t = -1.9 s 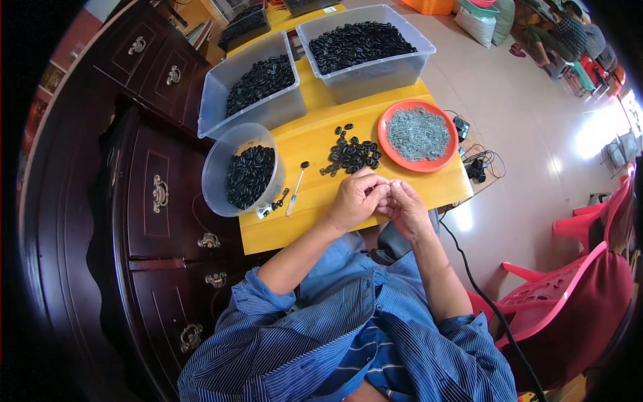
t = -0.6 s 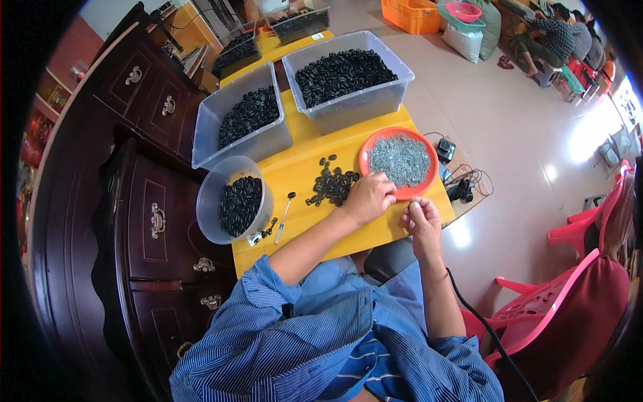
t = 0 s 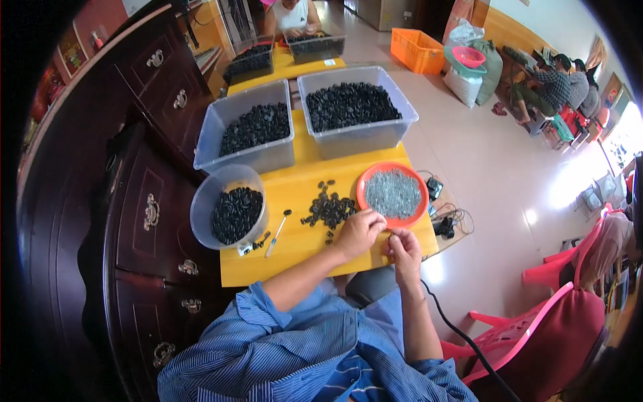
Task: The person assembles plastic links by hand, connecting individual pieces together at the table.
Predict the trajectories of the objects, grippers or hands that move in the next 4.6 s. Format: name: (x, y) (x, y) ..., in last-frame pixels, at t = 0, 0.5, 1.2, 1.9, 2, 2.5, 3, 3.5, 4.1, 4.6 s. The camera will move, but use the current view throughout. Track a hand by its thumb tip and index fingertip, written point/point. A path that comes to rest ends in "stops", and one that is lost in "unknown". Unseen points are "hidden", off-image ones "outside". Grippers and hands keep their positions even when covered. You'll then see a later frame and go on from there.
left hand: (384, 223)/(382, 224) (365, 227)/(366, 229) (362, 229)/(362, 231) (354, 225)/(356, 225) (343, 219)/(346, 216) (330, 241)/(330, 235) (336, 227)/(337, 219) (338, 221)/(338, 222) (367, 263)/(370, 257) (362, 266)/(369, 258)
right hand: (395, 235)/(392, 232) (374, 233)/(375, 228) (369, 235)/(370, 228) (363, 235)/(363, 229) (367, 233)/(368, 227) (371, 233)/(372, 226) (371, 233)/(371, 226) (369, 233)/(370, 227) (376, 227)/(375, 222) (368, 227)/(367, 221)

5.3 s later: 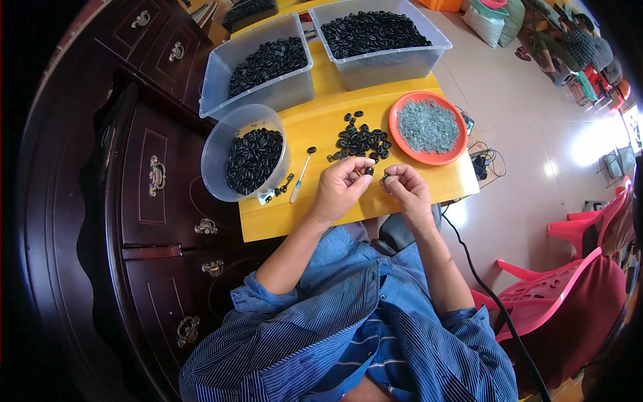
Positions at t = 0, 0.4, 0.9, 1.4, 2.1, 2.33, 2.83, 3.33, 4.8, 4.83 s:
left hand: (369, 179)/(371, 164) (371, 180)/(375, 166) (374, 181)/(378, 169) (381, 186)/(382, 162) (379, 180)/(379, 166) (378, 179)/(377, 169) (380, 181)/(383, 164) (372, 183)/(379, 169) (362, 180)/(365, 177) (356, 172)/(360, 169)
right hand: (389, 178)/(387, 172) (386, 179)/(384, 173) (383, 180)/(380, 174) (386, 172)/(381, 176) (387, 171)/(383, 174) (388, 172)/(383, 175) (387, 171)/(381, 175) (382, 174)/(377, 179) (376, 178)/(373, 183) (376, 178)/(373, 183)

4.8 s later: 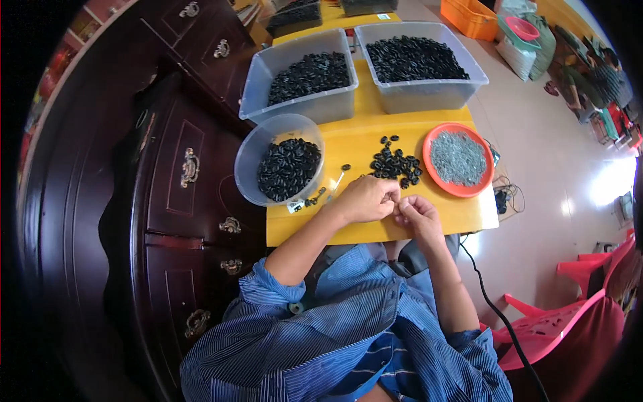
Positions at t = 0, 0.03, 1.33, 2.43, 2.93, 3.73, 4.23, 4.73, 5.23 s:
left hand: (391, 203)/(394, 200) (387, 194)/(390, 192) (392, 202)/(393, 192) (391, 202)/(392, 194) (398, 204)/(399, 194) (426, 207)/(422, 207) (435, 188)/(436, 179) stops
right hand: (403, 202)/(400, 206) (403, 203)/(400, 206) (405, 203)/(402, 204) (404, 202)/(401, 203) (438, 202)/(435, 202) (431, 203)/(423, 207) (445, 206)/(440, 200) stops

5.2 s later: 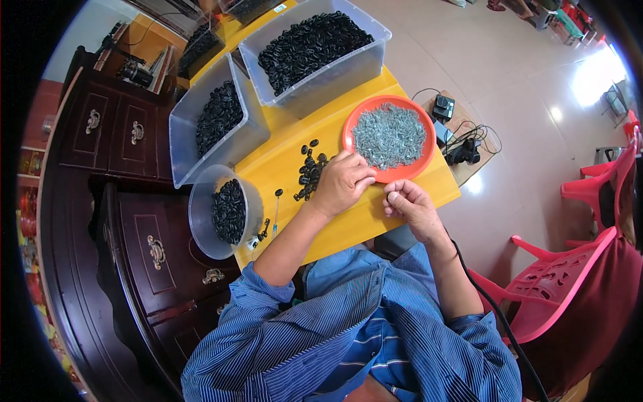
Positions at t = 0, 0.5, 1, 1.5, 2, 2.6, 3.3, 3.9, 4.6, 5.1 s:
left hand: (372, 180)/(371, 176) (373, 159)/(374, 156) (375, 157)/(372, 156) (382, 164)/(387, 162) (384, 169)/(384, 169) (372, 165)/(373, 171) (373, 170)/(371, 175) (365, 175)/(366, 181) (359, 188)/(362, 190) (357, 194)/(360, 196)
right hand: (392, 194)/(387, 192) (392, 193)/(387, 191) (391, 192)/(387, 191) (396, 185)/(391, 185) (394, 174)/(390, 173) (391, 169)/(392, 166) (379, 180)/(380, 182) (403, 169)/(407, 168) (378, 189)/(376, 186) (369, 195)/(369, 190)

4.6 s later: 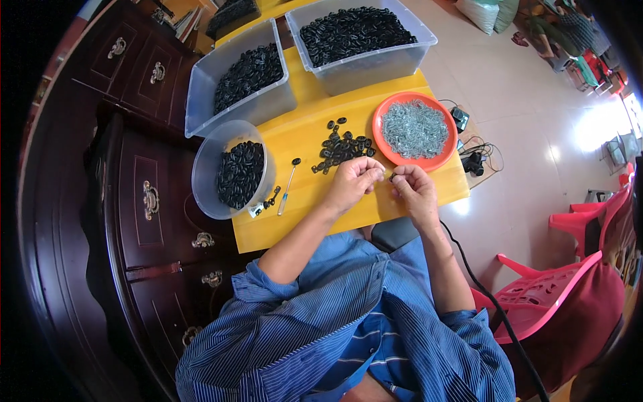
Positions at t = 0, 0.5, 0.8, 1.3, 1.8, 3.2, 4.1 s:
small black plastic link base: (392, 178) (384, 179) (381, 182) (376, 183) (377, 182) (377, 182) (379, 170)
left hand: (380, 171)/(383, 173) (377, 176)/(379, 179) (374, 178)/(374, 181) (370, 181)/(369, 182) (334, 178)/(335, 171) (328, 171)/(321, 168) (384, 212)/(380, 209)
right hand: (397, 176)/(396, 172) (388, 180)/(388, 175) (383, 183)/(384, 178) (378, 183)/(378, 179) (379, 182)/(379, 176) (380, 182)/(379, 177) (384, 172)/(384, 166)

